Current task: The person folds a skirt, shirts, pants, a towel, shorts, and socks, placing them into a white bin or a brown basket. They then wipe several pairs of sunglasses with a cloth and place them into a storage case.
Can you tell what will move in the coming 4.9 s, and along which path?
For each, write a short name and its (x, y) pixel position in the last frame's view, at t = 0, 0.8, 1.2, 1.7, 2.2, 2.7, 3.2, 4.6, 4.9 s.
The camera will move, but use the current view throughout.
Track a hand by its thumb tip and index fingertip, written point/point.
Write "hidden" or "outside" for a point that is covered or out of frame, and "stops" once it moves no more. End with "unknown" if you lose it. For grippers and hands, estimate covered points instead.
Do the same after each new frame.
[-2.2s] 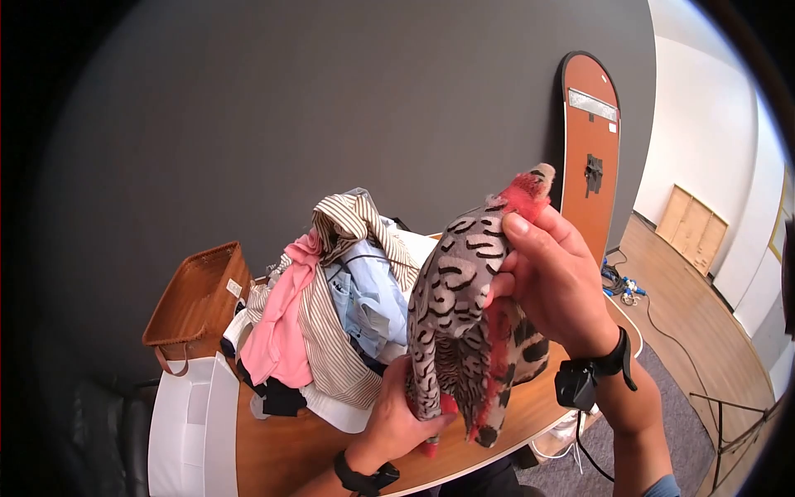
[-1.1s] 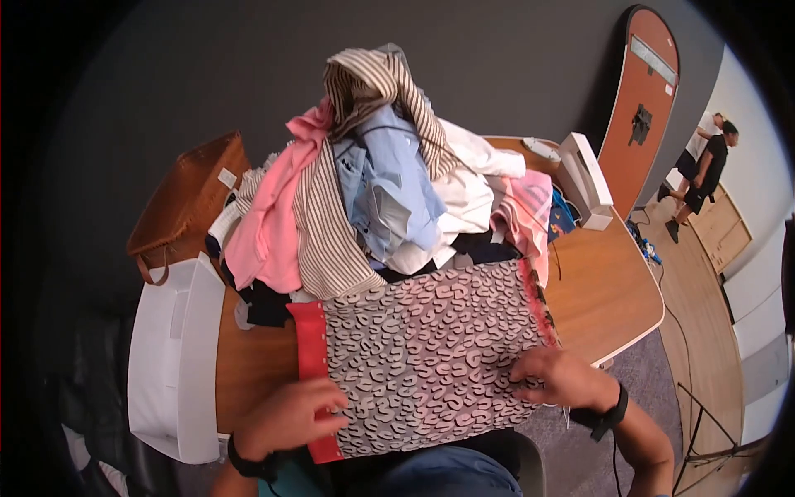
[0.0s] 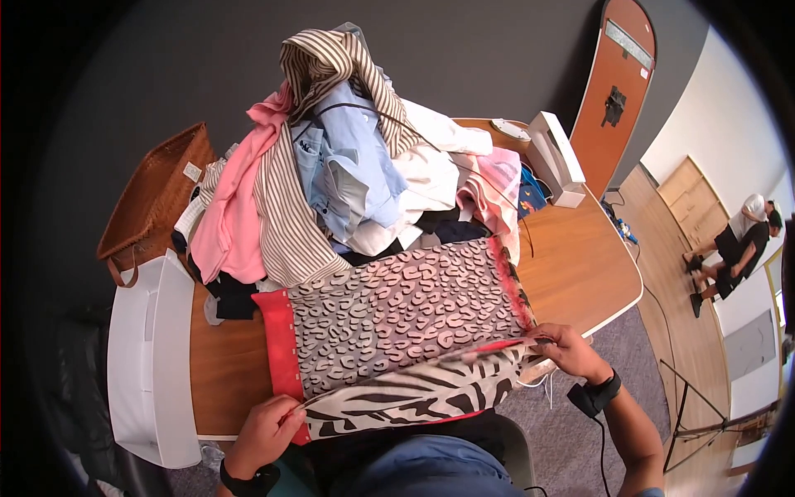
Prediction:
leopard-print cloth with red border: (397, 335) (403, 340) (406, 345) (409, 348) (406, 345) (414, 346) (409, 346) (420, 351) (420, 354)
left hand: (301, 415)/(298, 412) (326, 451)/(330, 425) (320, 448)/(328, 422) (320, 449)/(324, 424) (318, 448)/(327, 422) (316, 446)/(323, 424) (320, 446)/(323, 424) (309, 445)/(321, 429) (303, 446)/(315, 433)
right hand: (537, 349)/(528, 340) (512, 382)/(496, 371) (525, 389)/(498, 379) (540, 376)/(514, 353) (547, 311)/(539, 306) (557, 367)/(552, 366) (547, 366)/(499, 363) (558, 363)/(553, 355) (552, 383)/(547, 382)

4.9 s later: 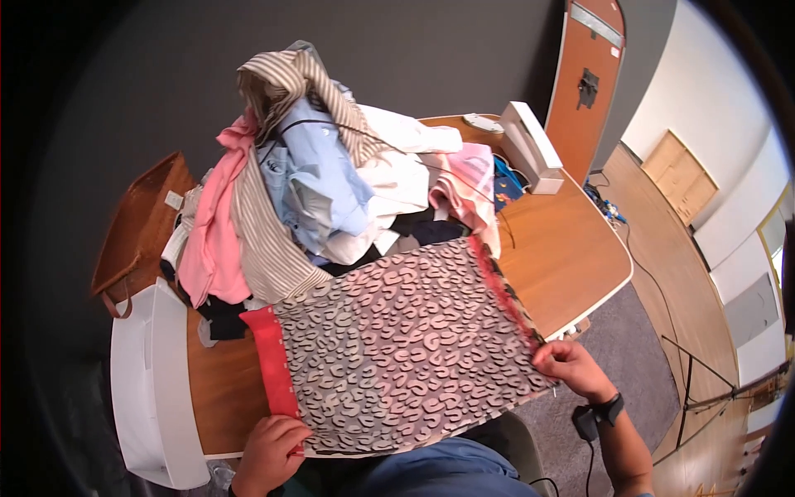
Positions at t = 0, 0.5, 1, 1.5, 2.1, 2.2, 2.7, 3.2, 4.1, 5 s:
leopard-print cloth with red border: (400, 348) (378, 326) (370, 328) (350, 345) (343, 347) (358, 336) (397, 333) (411, 320) (415, 336) (297, 357)
left hand: (297, 447)/(307, 433) (268, 377)/(269, 361) (276, 343)/(252, 312) (248, 357)/(238, 324) (272, 329)/(272, 292) (326, 314)/(320, 276) (367, 341)/(359, 302) (365, 378)/(380, 348) (372, 366)/(345, 326) (255, 380)/(241, 312)
right hand: (540, 366)/(535, 365) (550, 275)/(528, 268) (502, 269)/(499, 245) (433, 359)/(418, 323) (390, 357)/(379, 318) (421, 327)/(400, 310) (439, 321)/(441, 268) (463, 292)/(449, 265) (465, 335)/(466, 289) (331, 351)/(320, 309)

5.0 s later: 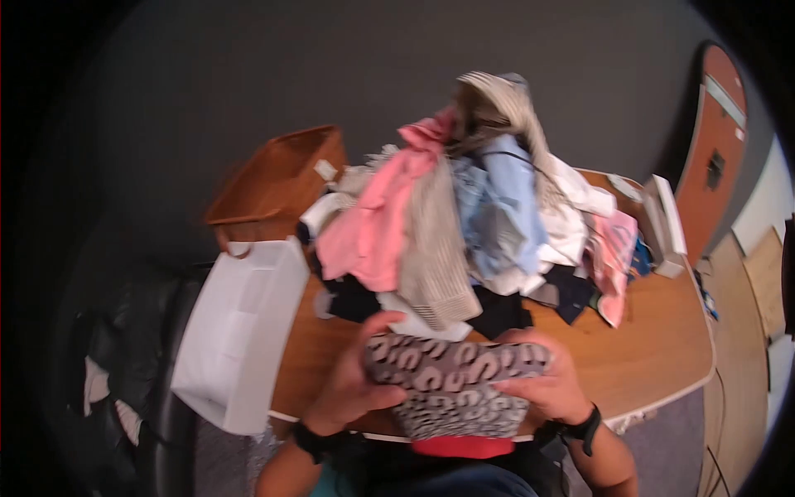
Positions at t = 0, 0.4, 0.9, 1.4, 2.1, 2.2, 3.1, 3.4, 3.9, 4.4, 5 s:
leopard-print cloth with red border: (457, 385) (352, 346) (206, 306) (251, 306) (255, 302) (247, 286) (242, 305) stops
pink polo shirt: (379, 217) (379, 217) (379, 217) (379, 217) (379, 217) (379, 217) (379, 217) (385, 194) (370, 173) (408, 332) (500, 400)
brown and white striped shirt: (493, 106) (493, 106) (493, 106) (493, 106) (493, 106) (493, 106) (493, 106) (484, 97) (531, 104) (525, 118) (525, 118)
left hand: (406, 394)/(400, 319) (303, 336)/(306, 302) (190, 271)/(199, 268) (246, 309)/(251, 299) (253, 291)/(250, 268) (265, 305)/(266, 281) (368, 267)/(366, 259) (395, 234)/(381, 203) (326, 116)/(326, 123) (427, 186)/(443, 194) (406, 372)/(416, 361)
right hand: (492, 389)/(495, 347) (452, 360)/(442, 327) (428, 364)/(421, 364) (428, 368)/(422, 365) (425, 379)/(417, 374) (425, 381)/(416, 375) (479, 298)/(465, 277) (497, 111)/(504, 108) (561, 107)/(551, 111) (494, 356)/(481, 175) (569, 404)/(553, 382)

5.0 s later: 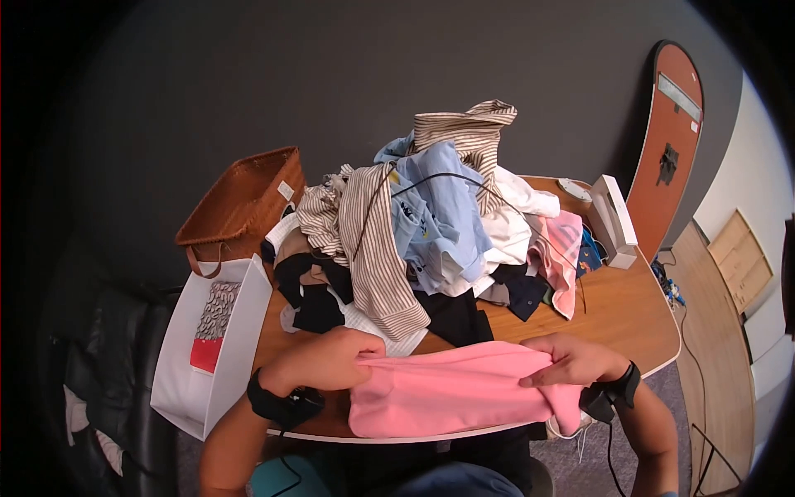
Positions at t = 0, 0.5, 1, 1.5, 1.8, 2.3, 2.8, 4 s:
pink polo shirt: (460, 391) (453, 377) (448, 378) (446, 392) (448, 390) (444, 401) (443, 404) (475, 378)
left hand: (367, 369)/(376, 359) (377, 353)/(372, 329) (387, 418)/(383, 377) (354, 366)/(350, 351) (377, 352)/(376, 335) (357, 363)/(351, 344) (352, 345)/(353, 334) (366, 345)/(363, 333)
right hand: (523, 386)/(506, 368) (533, 354)/(532, 326) (525, 362)/(527, 350) (538, 358)/(540, 347) (554, 377)/(551, 367) (528, 353)/(533, 326) (535, 361)/(542, 356) (588, 331)/(584, 328)

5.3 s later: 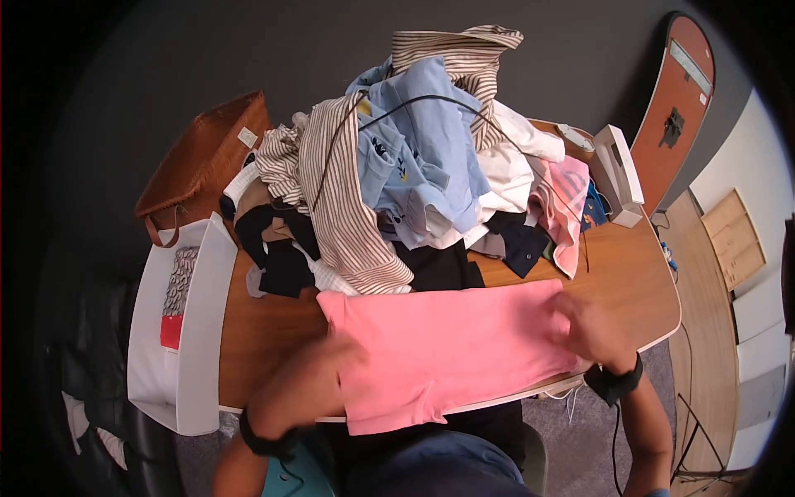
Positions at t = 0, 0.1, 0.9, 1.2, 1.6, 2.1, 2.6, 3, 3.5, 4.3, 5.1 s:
pink polo shirt: (447, 352) (444, 349) (439, 357) (441, 365) (446, 360) (405, 358) (476, 350) (511, 343) (510, 335) (401, 352) (408, 352)
left hand: (365, 383)/(363, 363) (385, 428)/(384, 404) (376, 437)/(384, 420) (379, 468)/(384, 446) (358, 346)/(345, 326) (320, 329)/(311, 304) (475, 305)/(476, 275) (502, 357)/(503, 334) (469, 397)/(464, 382) (298, 379)/(309, 366) (341, 378)/(352, 344)
right hand: (552, 330)/(551, 311) (541, 364)/(538, 345) (547, 366)/(543, 352) (557, 379)/(550, 359) (494, 376)/(482, 346) (429, 353)/(417, 314) (524, 344)/(479, 318) (544, 341)/(532, 329) (535, 336)/(521, 311) (385, 386)/(365, 355) (402, 381)/(398, 355)

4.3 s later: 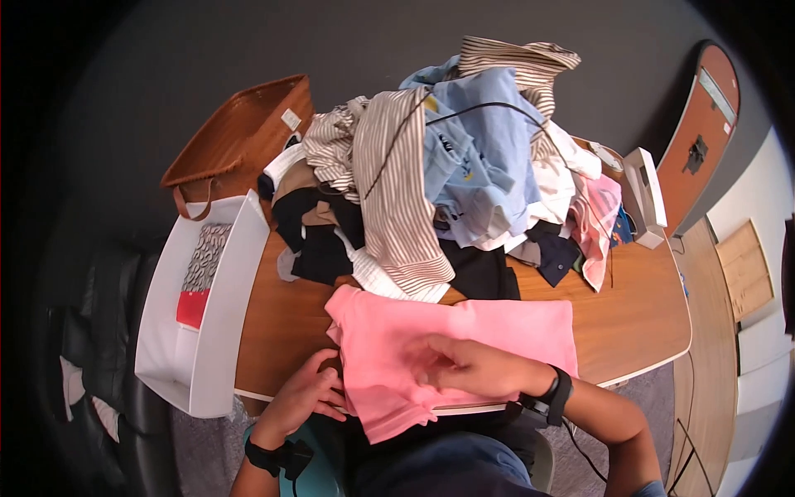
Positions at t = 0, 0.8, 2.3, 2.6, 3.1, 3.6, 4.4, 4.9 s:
pink polo shirt: (441, 348) (450, 348) (456, 342) (495, 337) (507, 357) (478, 352) (425, 359) (381, 348)
left hand: (332, 368)/(340, 356) (384, 369)/(393, 337) (394, 321)/(377, 270) (534, 380)/(544, 330) (469, 373)/(452, 328) (436, 351)/(441, 308) (384, 340)/(394, 320) (355, 349)/(351, 318)
right hand: (426, 380)/(405, 348) (441, 376)/(436, 351) (439, 398)/(426, 347) (546, 340)/(518, 333) (552, 380)/(556, 381) (508, 356)/(521, 292) (459, 377)/(455, 341) (434, 395)/(431, 338)

